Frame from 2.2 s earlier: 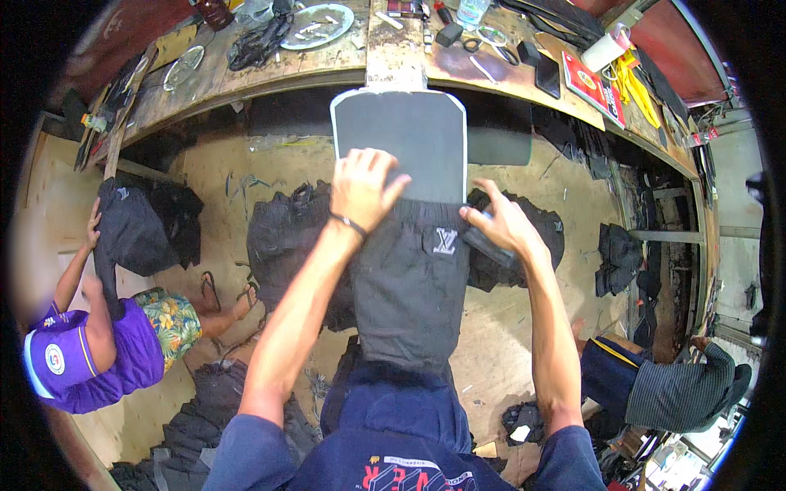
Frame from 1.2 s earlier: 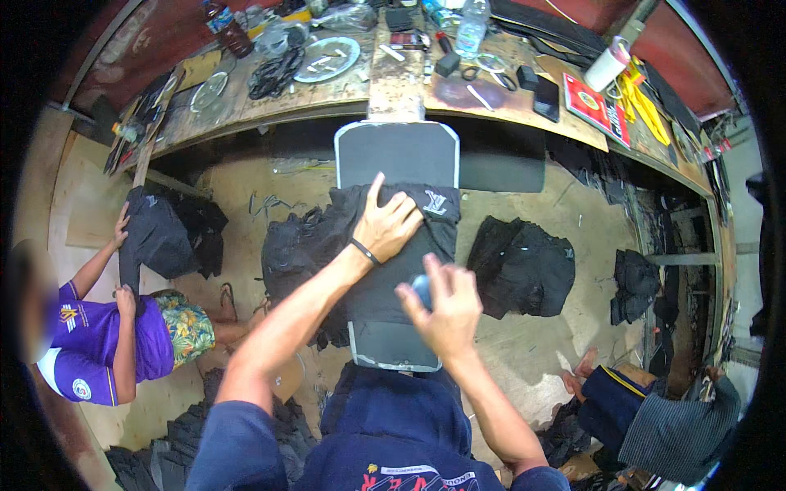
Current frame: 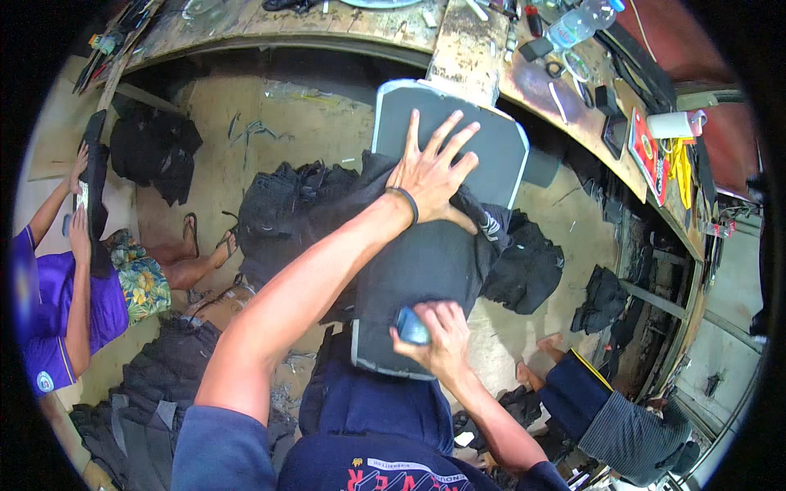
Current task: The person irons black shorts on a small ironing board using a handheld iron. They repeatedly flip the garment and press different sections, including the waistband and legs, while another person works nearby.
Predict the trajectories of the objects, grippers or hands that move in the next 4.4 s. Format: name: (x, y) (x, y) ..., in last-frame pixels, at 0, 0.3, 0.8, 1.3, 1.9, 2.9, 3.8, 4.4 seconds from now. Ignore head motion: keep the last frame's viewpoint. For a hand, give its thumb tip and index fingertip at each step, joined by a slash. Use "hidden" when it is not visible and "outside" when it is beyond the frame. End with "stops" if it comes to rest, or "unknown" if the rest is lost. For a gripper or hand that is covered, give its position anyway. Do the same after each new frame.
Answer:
small blue-black handheld iron: (413, 325) (398, 317) (378, 337) (492, 257) (469, 234) (404, 275) (489, 297) (458, 358)
black shorts with white patches: (420, 258) (419, 259) (418, 340) (422, 259) (437, 224) (440, 224) (436, 240) (405, 308)
left hand: (468, 224)/(469, 160) (471, 224)/(481, 152) (347, 324)/(349, 323) (445, 240)/(351, 182) (476, 190)/(465, 110) (481, 186)/(469, 120) (378, 271)/(383, 257) (423, 330)/(449, 269)
right hand: (400, 299)/(422, 277) (384, 313)/(407, 287) (350, 341)/(380, 306) (459, 251)/(505, 235) (447, 244)/(475, 228) (391, 294)/(408, 280) (482, 276)/(481, 284) (462, 323)/(460, 328)

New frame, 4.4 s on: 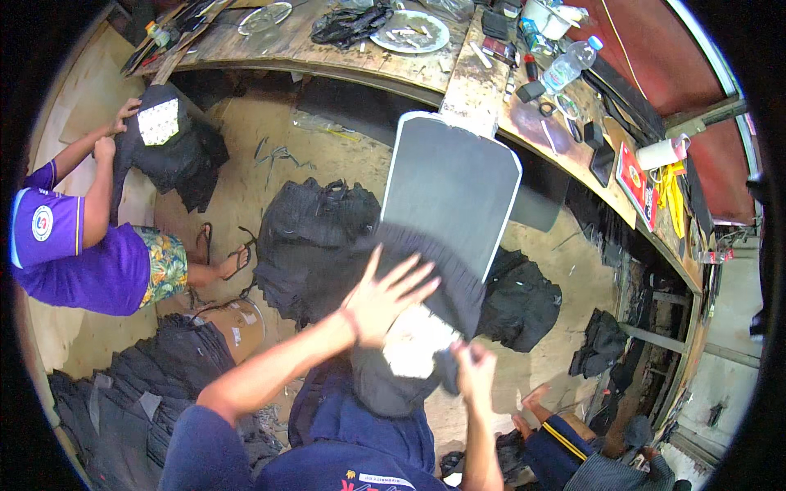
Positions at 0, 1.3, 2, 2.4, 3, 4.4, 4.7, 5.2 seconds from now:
small blue-black handheld iron: (453, 369) (393, 354) (314, 252) (454, 251) (487, 196) (433, 268) (420, 261) (480, 307)
black shorts with white patches: (405, 313) (422, 273) (421, 300) (420, 282) (426, 257) (432, 261) (439, 257) (427, 260)
left hand: (421, 333)/(448, 274) (468, 265)/(489, 209) (346, 296)/(343, 286) (396, 231)/(388, 241) (441, 253)/(417, 234) (448, 230)/(431, 150) (452, 229)/(435, 151) (391, 254)/(383, 236)
right hand: (459, 333)/(457, 341) (385, 348)/(407, 336) (313, 285)/(337, 244) (432, 250)/(477, 226) (467, 191)/(505, 184) (414, 287)/(435, 269) (402, 288)/(422, 273) (487, 280)/(476, 284)

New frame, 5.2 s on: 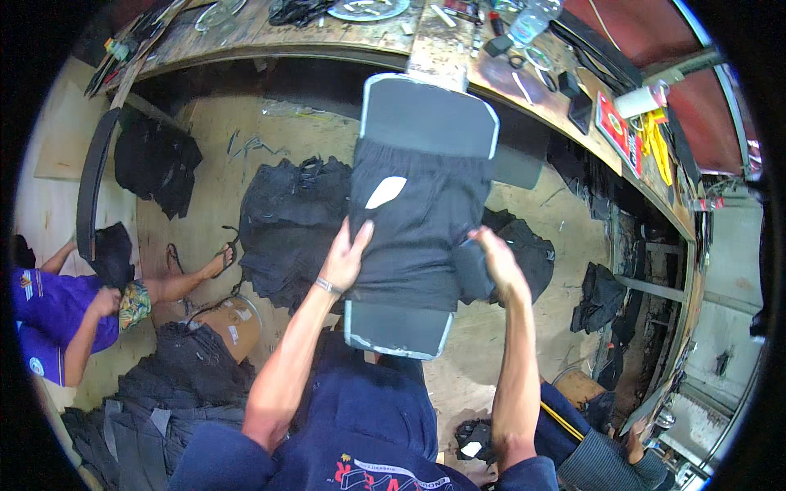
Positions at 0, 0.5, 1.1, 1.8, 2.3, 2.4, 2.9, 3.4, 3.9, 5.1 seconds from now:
small blue-black handheld iron: (473, 269) (506, 421) (449, 373) (380, 386) hidden hidden hidden hidden (447, 390) (473, 283)
black shorts with white patches: (411, 227) (506, 375) (518, 258) stops
black shorts with white patches: (295, 227) (295, 227) (300, 237) (308, 314) (294, 298) (293, 295) (307, 357) (333, 374) (383, 366) (404, 214)
left hand: (372, 225)/(362, 208) (479, 399)/(481, 349) (309, 208)/(301, 186) (353, 374)/(331, 367) (305, 263)/(292, 252) (303, 220)/(301, 226) (279, 164)/(278, 169) (342, 376)/(335, 364) (363, 348)/(330, 330) (445, 197)/(433, 174)
right hand: (477, 240)/(466, 246) (526, 385)/(518, 384) (455, 350)/(477, 338) (362, 383)/(349, 341) (334, 387)/(333, 366) (334, 392)/(333, 370) (341, 414)/(342, 394) (350, 395)/(359, 379) (427, 364)/(439, 357) (455, 244)/(472, 251)

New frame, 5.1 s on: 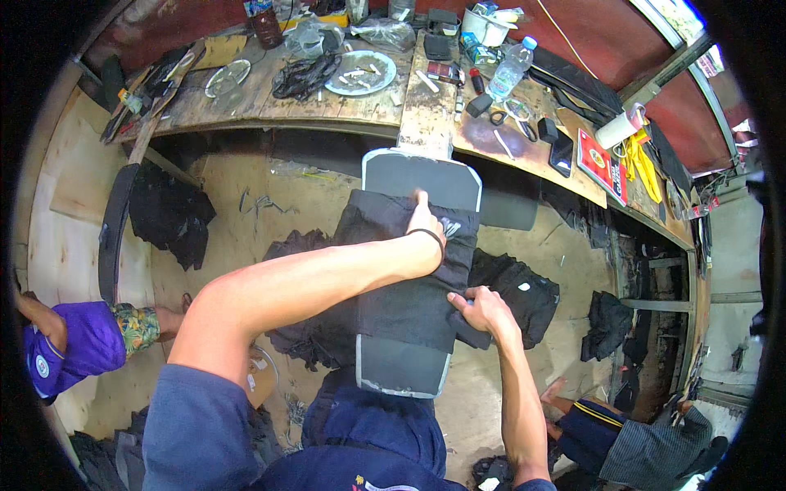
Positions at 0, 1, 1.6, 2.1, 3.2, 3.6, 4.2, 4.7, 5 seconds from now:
small blue-black handheld iron: (470, 329) (384, 326) (407, 318) (469, 260) (476, 151) (441, 271) (430, 267) (401, 318) (387, 322)
black shorts with white patches: (403, 276) (411, 269) (409, 270) (402, 275) (422, 250) (421, 244) (417, 246) (427, 250) (422, 253)
left hand: (440, 255)/(429, 235) (446, 231)/(448, 182) (443, 230)/(442, 182) (428, 223)/(401, 175) (438, 225)/(383, 173) (450, 216)/(422, 155) (449, 208)/(427, 150) (452, 206)/(438, 152) (455, 212)/(462, 167)
right hand: (451, 296)/(468, 301) (380, 305)/(393, 288) (395, 306)/(414, 293) (422, 270)/(453, 252) (452, 160)/(490, 145) (430, 270)/(451, 251) (420, 287)/(434, 272) (386, 304)/(398, 289) (375, 313)/(388, 297)

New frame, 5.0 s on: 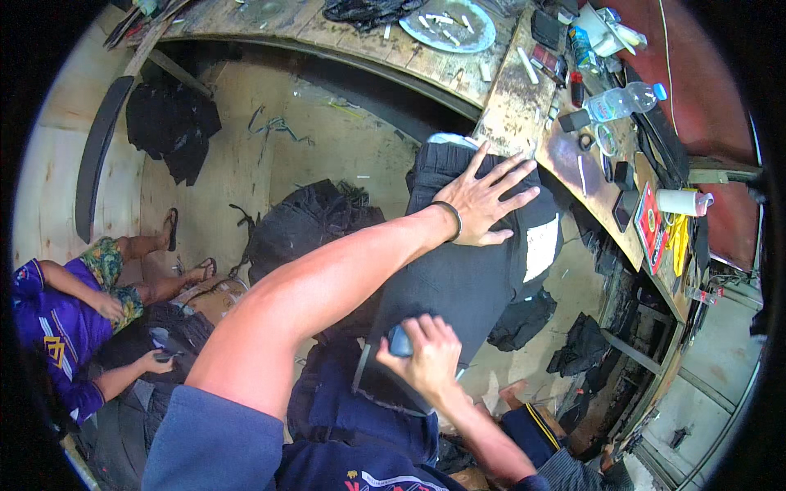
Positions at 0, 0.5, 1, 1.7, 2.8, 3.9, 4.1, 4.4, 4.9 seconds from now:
small blue-black handheld iron: (400, 341) (443, 282) (491, 313) (449, 389) (396, 344) (436, 344) (494, 341) (507, 271) (349, 324)
black shorts with white patches: (457, 268) (460, 251) (452, 254) (398, 348) (439, 265) (432, 276) (435, 286) (427, 285) (423, 337)
left hand: (508, 234)/(537, 190) (508, 237)/(528, 169) (408, 252)/(398, 228) (417, 365)/(442, 316) (508, 274)/(535, 220) (480, 272)/(517, 247) (475, 267)/(504, 233) (419, 266)/(392, 223) (355, 324)/(349, 302)
right hand: (389, 324)/(409, 314) (431, 287)/(448, 269) (496, 290)/(499, 297) (463, 360)/(465, 358) (381, 341)/(408, 327) (418, 350)/(444, 335) (460, 337)/(484, 322) (476, 273)/(517, 266) (333, 351)/(367, 316)

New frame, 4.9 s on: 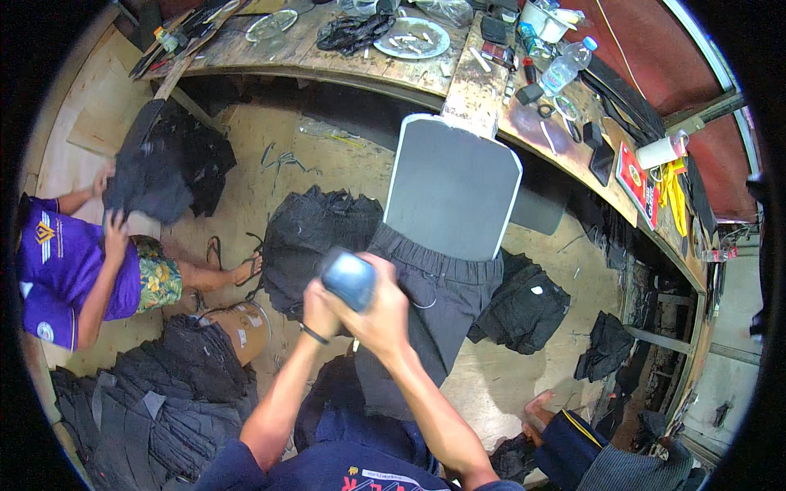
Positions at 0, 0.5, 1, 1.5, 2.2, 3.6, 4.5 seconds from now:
small blue-black handheld iron: (349, 279) (486, 174) (506, 197) (505, 195) (417, 229) (507, 270) (512, 395)
black shorts with white patches: (427, 309) (430, 231) (439, 236) (441, 232) (445, 219) (441, 222) (547, 356)
left hand: (359, 298)/(354, 279) (418, 165)/(393, 144) (459, 229)/(427, 220) (439, 204)/(431, 167) (468, 206)/(455, 130) (444, 174)/(412, 128) (497, 384)/(512, 339)
right hand: (334, 307)/(366, 270) (459, 180)/(504, 170) (477, 189)/(516, 190) (477, 193)/(515, 193) (400, 259)/(418, 231) (510, 240)/(508, 238) (530, 379)/(539, 384)

